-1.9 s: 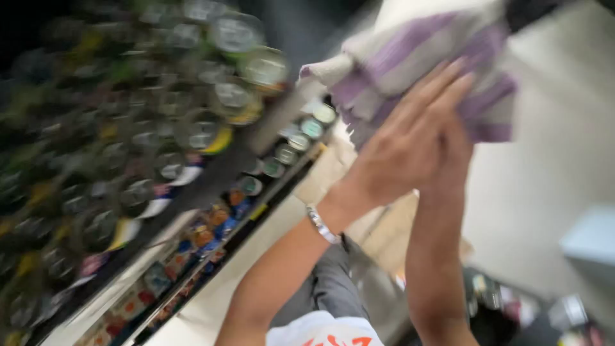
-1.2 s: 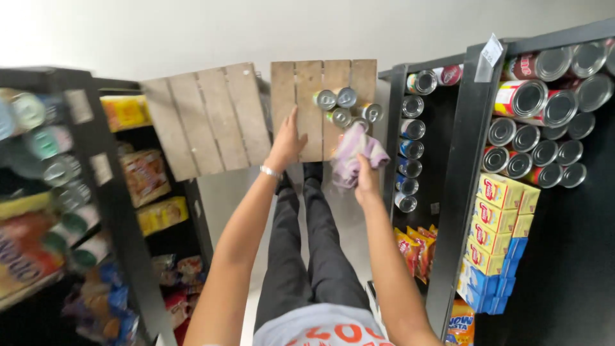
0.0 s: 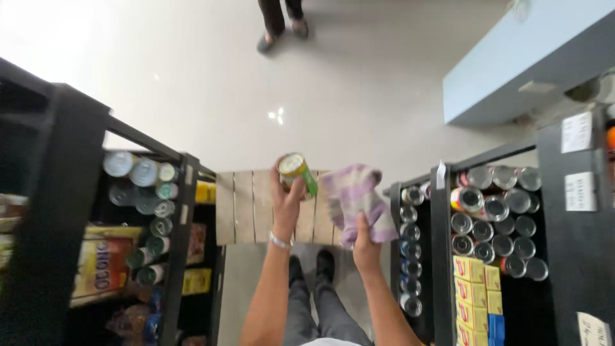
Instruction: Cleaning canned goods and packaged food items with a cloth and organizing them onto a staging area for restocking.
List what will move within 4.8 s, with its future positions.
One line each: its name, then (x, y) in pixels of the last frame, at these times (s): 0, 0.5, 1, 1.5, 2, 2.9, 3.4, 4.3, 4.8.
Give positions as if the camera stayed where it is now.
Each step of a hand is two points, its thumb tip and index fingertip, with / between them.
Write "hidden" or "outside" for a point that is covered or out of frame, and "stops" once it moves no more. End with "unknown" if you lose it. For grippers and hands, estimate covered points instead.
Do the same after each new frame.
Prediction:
purple and white striped cloth: (357, 202) (341, 179) (315, 188) (336, 204) (342, 215) (170, 254) (79, 307) (118, 224) (40, 167)
green can with gold lid: (297, 174) (298, 193) (268, 209) (306, 245) (296, 207) (37, 327) outside (67, 246) outside
left hand: (307, 177)/(287, 156) (311, 219)/(299, 169) (276, 224)/(281, 202) (285, 197)/(316, 212) (330, 223)/(301, 177) outside outside (84, 243)/(46, 231) outside
right hand: (358, 216)/(358, 212) (330, 204)/(326, 199) (300, 198)/(304, 193) (367, 194)/(344, 212) (305, 238)/(330, 189) (190, 249)/(169, 240) (53, 337)/(56, 280) (112, 249)/(102, 223) (45, 184)/(12, 161)

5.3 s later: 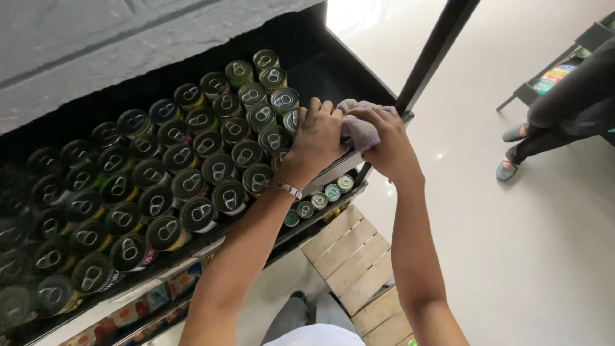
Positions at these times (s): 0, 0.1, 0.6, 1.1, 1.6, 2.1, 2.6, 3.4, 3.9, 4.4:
purple and white striped cloth: (360, 125) (359, 128) (458, 201) outside outside outside outside (417, 311) (419, 328) (410, 320)
green can with gold lid: (340, 133) (341, 133) hidden hidden hidden hidden hidden (371, 156) stops
green can with silver lid: (440, 339) (440, 339) (440, 339) (440, 339) (440, 339) (476, 328) (481, 339) (417, 312) (381, 292) (397, 301)
left hand: (347, 144)/(336, 123) (345, 146)/(335, 125) (417, 174)/(437, 156) (406, 307)/(405, 292) (433, 326)/(438, 312) (479, 342)/(476, 321) outside/(474, 319) (418, 324)/(417, 292) (401, 309)/(393, 275) (392, 303)/(392, 280)
right hand: (363, 158)/(349, 112) (362, 158)/(349, 115) (436, 207)/(456, 176) (421, 337)/(421, 340) outside outside outside (402, 326)/(393, 312) (397, 341)/(430, 305) (409, 344)/(405, 305)

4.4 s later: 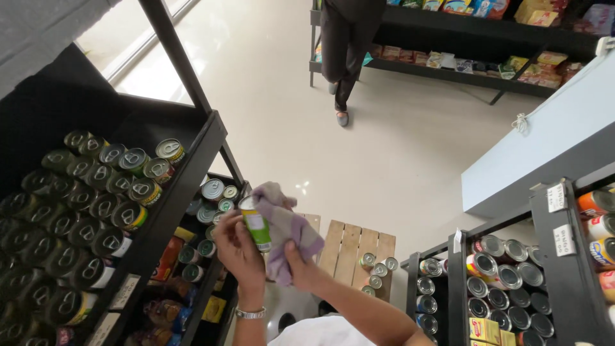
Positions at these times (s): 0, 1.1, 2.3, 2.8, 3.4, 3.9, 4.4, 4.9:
purple and white striped cloth: (286, 231) (314, 215) (325, 213) (298, 245) (251, 232) (181, 100) (161, 112) (174, 115)
green can with silver lid: (257, 223) (288, 218) (265, 232) (256, 241) (210, 236) (152, 99) (147, 125) (166, 140)
left hand: (244, 225)/(236, 212) (297, 234)/(276, 203) (277, 253)/(260, 218) (269, 252)/(234, 227) (221, 246)/(188, 218) (164, 115)/(129, 79) (155, 127)/(133, 117) (173, 139)/(152, 126)
right hand: (291, 245)/(282, 225) (315, 229)/(304, 238) (332, 220)/(325, 221) (291, 253)/(286, 259) (241, 244)/(240, 216) (172, 120)/(168, 88) (161, 133)/(150, 120) (177, 125)/(171, 116)

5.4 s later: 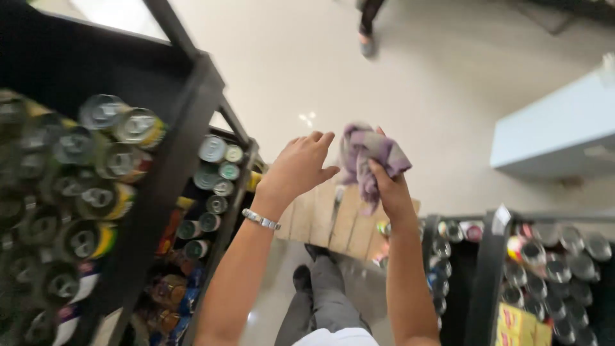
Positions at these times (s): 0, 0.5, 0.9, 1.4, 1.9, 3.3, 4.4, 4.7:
purple and white striped cloth: (371, 159) (420, 216) (425, 223) (421, 214) (392, 218) (258, 201) (218, 233) (227, 189)
green can with gold lid: (383, 229) (383, 229) (383, 229) (396, 189) (360, 193) (194, 287) (157, 266) (60, 303)
left hand: (332, 173)/(329, 135) (379, 196)/(376, 178) (411, 196)/(412, 169) (402, 199)/(394, 174) (384, 206)/(351, 178) (147, 281)/(179, 237) (196, 289)/(144, 230) (158, 295)/(21, 260)
right hand: (366, 154)/(365, 165) (423, 212)/(429, 217) (427, 224)/(429, 228) (426, 216)/(423, 217) (396, 211)/(398, 211) (240, 228)/(238, 200) (221, 281)/(144, 235) (224, 197)/(210, 186)

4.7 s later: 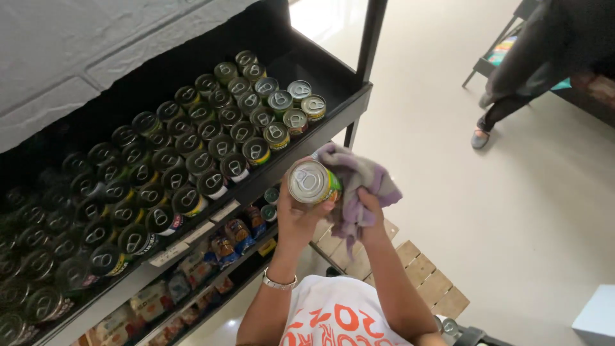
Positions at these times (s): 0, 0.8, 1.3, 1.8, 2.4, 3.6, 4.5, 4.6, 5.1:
purple and white striped cloth: (360, 187) (340, 111) (325, 41) (316, 69) (414, 79) (475, 321) (459, 265) (462, 260) (439, 233)
green can with gold lid: (313, 184) (309, 102) (299, 28) (292, 75) (312, 65) stops
blue and white 555 tuna can: hidden hidden hidden hidden hidden (434, 298) (462, 264) (454, 247) (419, 217)
left hand: (340, 203)/(310, 163) (319, 117)/(306, 72) (307, 42)/(300, 14) (302, 79)/(290, 68) (391, 51)/(388, 19) (425, 305)/(437, 279) (465, 279)/(456, 250) (457, 267)/(448, 238) (409, 218)/(415, 205)
right hand: (361, 189)/(350, 183) (321, 123)/(329, 91) (318, 59)/(319, 23) (307, 77)/(299, 71) (406, 71)/(387, 64) (490, 329)/(485, 328) (462, 275)/(453, 275) (463, 260)/(455, 262) (429, 231)/(426, 237)

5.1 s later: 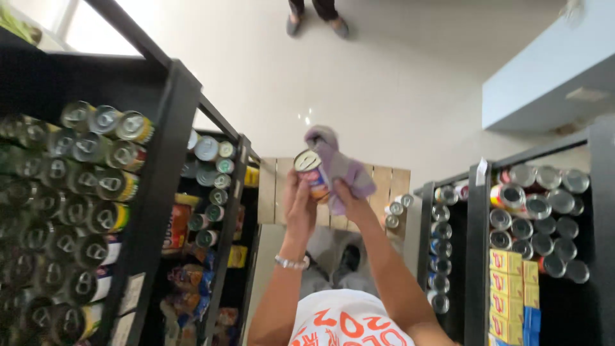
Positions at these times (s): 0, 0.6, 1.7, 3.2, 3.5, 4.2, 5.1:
purple and white striped cloth: (339, 171) (278, 151) (307, 139) (306, 168) (308, 180) (205, 221) (66, 69)
blue and white 555 tuna can: (311, 173) (238, 202) (262, 145) (238, 179) (256, 183) (191, 246) outside
left hand: (304, 181)/(303, 163) (203, 202)/(228, 181) (290, 147)/(260, 136) (210, 180)/(226, 161) (283, 193)/(228, 171) (219, 254)/(172, 228) (46, 95)/outside
right hand: (328, 177)/(333, 181) (294, 156)/(279, 155) (283, 164)/(251, 118) (323, 167)/(302, 172) (305, 186)/(293, 190) (191, 261)/(164, 209) (107, 98)/(19, 50)

